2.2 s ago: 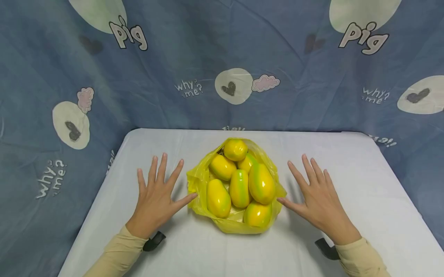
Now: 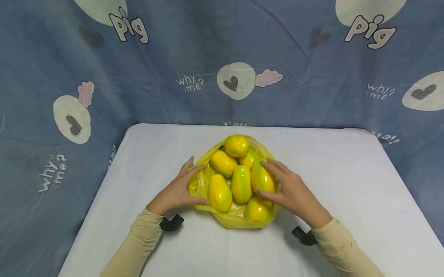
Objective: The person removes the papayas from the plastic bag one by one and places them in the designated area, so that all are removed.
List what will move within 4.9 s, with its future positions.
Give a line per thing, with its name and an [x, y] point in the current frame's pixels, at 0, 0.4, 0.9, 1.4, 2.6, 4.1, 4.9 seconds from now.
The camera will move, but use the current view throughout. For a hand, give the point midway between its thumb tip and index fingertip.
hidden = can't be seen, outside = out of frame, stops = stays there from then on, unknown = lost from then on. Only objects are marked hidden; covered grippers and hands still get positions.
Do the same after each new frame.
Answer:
yellow-green papaya: [263, 178] [266, 177] [273, 174] [280, 170] [294, 166] [296, 171] [296, 171]
right hand: [252, 176] [256, 176] [264, 174] [273, 169] [287, 165] stops

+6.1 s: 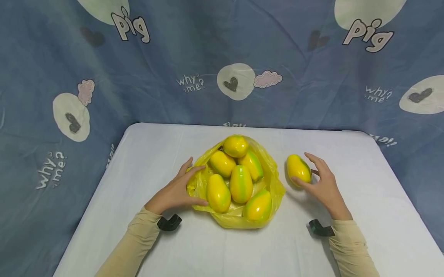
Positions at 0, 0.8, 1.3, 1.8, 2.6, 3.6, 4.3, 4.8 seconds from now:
right hand: [291, 165] [290, 164] [286, 166] [272, 171] [245, 179] [231, 185] [228, 185] [228, 183]

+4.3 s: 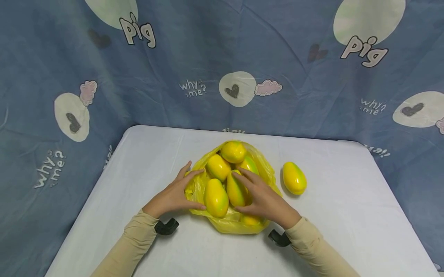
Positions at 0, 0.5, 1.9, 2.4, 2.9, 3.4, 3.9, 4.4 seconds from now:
yellow-green papaya: [238, 189] [238, 188] [242, 182] [248, 176] [258, 170] [279, 162] [294, 158] [308, 160]
right hand: [227, 190] [227, 187] [235, 181] [243, 175] [254, 170] [274, 161] [289, 157] [303, 159]

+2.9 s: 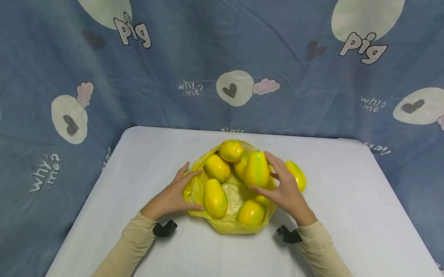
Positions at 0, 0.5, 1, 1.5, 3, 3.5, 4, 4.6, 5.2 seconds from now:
yellow-green papaya: [257, 170] [278, 161] [292, 157] [308, 159] [316, 172] [315, 176] stops
right hand: [252, 170] [272, 161] [288, 156] [302, 159] [308, 172] stops

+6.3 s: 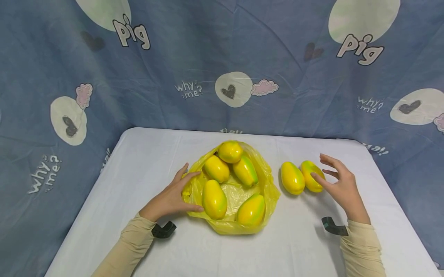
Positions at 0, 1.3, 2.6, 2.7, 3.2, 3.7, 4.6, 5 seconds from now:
yellow-green papaya: [230, 152] [230, 152] [230, 152] [230, 152] [229, 155] [231, 159] [230, 163] [229, 164]
right hand: [307, 164] [267, 159] [225, 149] [223, 150] [222, 152] [221, 156] [218, 157] [217, 159]

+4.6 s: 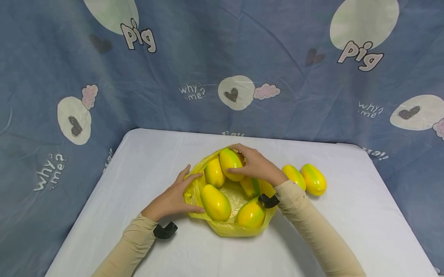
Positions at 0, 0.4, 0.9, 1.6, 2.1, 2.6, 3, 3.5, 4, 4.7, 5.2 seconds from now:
yellow-green papaya: [232, 165] [231, 166] [235, 164] [244, 164] [254, 166] [267, 164] [280, 163] [298, 161] [315, 162] [332, 166] [340, 170]
right hand: [220, 159] [219, 160] [223, 160] [233, 159] [243, 162] [257, 161] [271, 160] [289, 158] [306, 157] [324, 161] [334, 164]

